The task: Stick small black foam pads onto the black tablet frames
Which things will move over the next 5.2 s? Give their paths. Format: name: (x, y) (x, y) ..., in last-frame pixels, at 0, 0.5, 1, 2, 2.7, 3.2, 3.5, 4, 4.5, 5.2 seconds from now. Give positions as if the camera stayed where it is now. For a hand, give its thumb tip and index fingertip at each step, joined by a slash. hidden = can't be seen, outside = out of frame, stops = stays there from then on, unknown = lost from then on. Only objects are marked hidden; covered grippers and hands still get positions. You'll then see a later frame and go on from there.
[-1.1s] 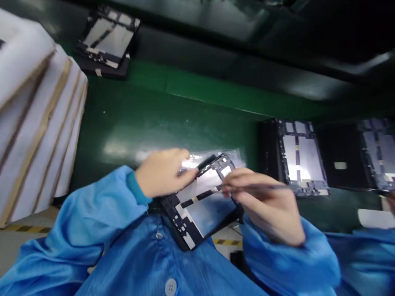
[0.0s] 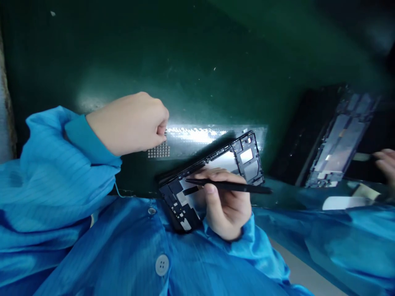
black tweezers: (228, 186) (230, 193) (198, 128) (233, 190) (198, 132) (277, 159) (274, 158) (198, 137) (296, 143) (294, 159)
right hand: (209, 184)/(211, 177) (197, 182)/(198, 176) (178, 143)/(173, 137) (203, 182)/(208, 176) (179, 145)/(176, 140) (247, 157)/(251, 154) (241, 156)/(247, 151) (177, 149)/(173, 143) (257, 140)/(253, 139) (231, 154)/(235, 146)

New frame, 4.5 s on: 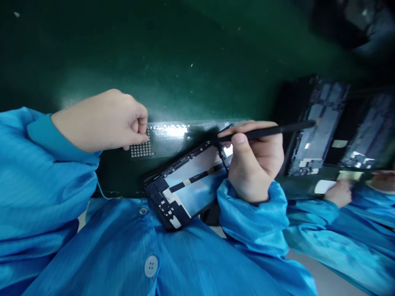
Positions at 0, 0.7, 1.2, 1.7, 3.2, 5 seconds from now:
black tweezers: (265, 132) (263, 148) (176, 140) (284, 180) (272, 18) hidden
black tablet frame: (193, 178) (193, 178) (193, 178) (207, 177) outside hidden
left hand: (145, 135)/(135, 138) (143, 135)/(134, 136) (146, 132)/(136, 136) (182, 177)/(177, 148) outside (202, 191)/(194, 174)
right hand: (231, 133)/(230, 132) (209, 147)/(211, 139) (158, 150)/(154, 147) (265, 178)/(265, 175) outside/(223, 0) unknown

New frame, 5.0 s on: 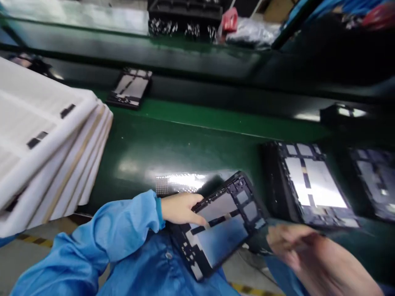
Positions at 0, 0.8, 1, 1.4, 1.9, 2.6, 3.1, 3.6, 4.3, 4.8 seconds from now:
black tweezers: hidden (182, 165) (184, 162) (207, 209) (194, 180) (201, 173) (212, 208) (183, 168) (239, 191) (233, 194)
black tablet frame: (217, 225) (206, 214) stops
left hand: (210, 225)/(203, 211) (163, 178)/(162, 182) (163, 178)/(161, 181) (163, 177)/(160, 182) (164, 177)/(161, 180) (163, 177)/(160, 181) (165, 177)/(160, 181) (165, 176)/(161, 181) (166, 177)/(159, 181) (167, 177)/(156, 179)

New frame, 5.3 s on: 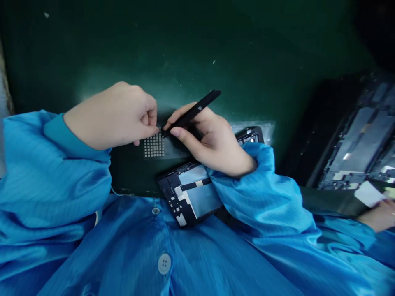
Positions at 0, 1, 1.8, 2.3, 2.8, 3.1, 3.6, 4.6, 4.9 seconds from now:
black tweezers: (191, 113) (277, 157) (190, 121) (313, 194) (299, 204) (280, 225) (345, 132) outside outside
black tablet frame: (209, 179) (209, 179) (209, 179) (215, 174) (212, 172) (203, 170) (214, 86) outside outside
black tablet frame: hidden hidden hidden hidden hidden hidden hidden (295, 95) (260, 128)
left hand: (156, 127)/(147, 134) (156, 128)/(142, 131) (154, 127)/(147, 132) (202, 174)/(190, 152) (205, 179)/(203, 153) (201, 179)/(199, 152) unknown
right hand: (167, 132)/(164, 127) (242, 153)/(247, 148) (166, 135)/(164, 131) (286, 187)/(287, 185) (269, 194)/(274, 193) (256, 212)/(251, 214) (339, 7)/(292, 34) unknown

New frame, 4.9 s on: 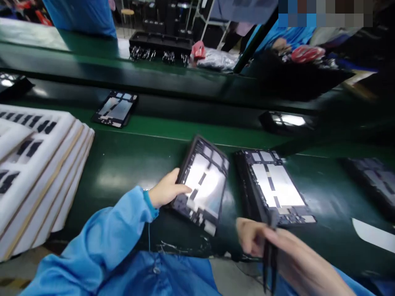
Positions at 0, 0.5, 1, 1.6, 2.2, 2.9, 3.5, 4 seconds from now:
black tweezers: (270, 255) (167, 185) (164, 186) (185, 220) (173, 189) (182, 193) (184, 226) (167, 189)
black tablet frame: (201, 185) (185, 228) stops
left hand: (196, 184)/(193, 176) (147, 192)/(147, 195) (146, 192)/(145, 197) (146, 191)/(143, 198) (146, 191)/(145, 197) (144, 193)/(144, 198) stops
right hand: (255, 226)/(244, 253) (155, 193)/(156, 190) (154, 196)/(153, 192) (175, 220)/(174, 213) (159, 202)/(156, 197) (169, 201)/(169, 197) (172, 221)/(169, 212) (155, 200)/(153, 196)

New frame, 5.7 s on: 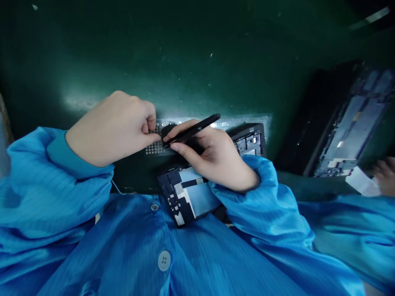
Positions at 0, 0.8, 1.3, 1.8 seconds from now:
black tweezers: (192, 131) (289, 155) (209, 132) (188, 138)
left hand: (155, 135)/(146, 134) (163, 131)/(140, 131) (156, 137)/(146, 134) (155, 133)/(146, 133)
right hand: (170, 145)/(165, 140) (248, 148)/(254, 143) (184, 148)/(180, 143) (168, 147)/(164, 145)

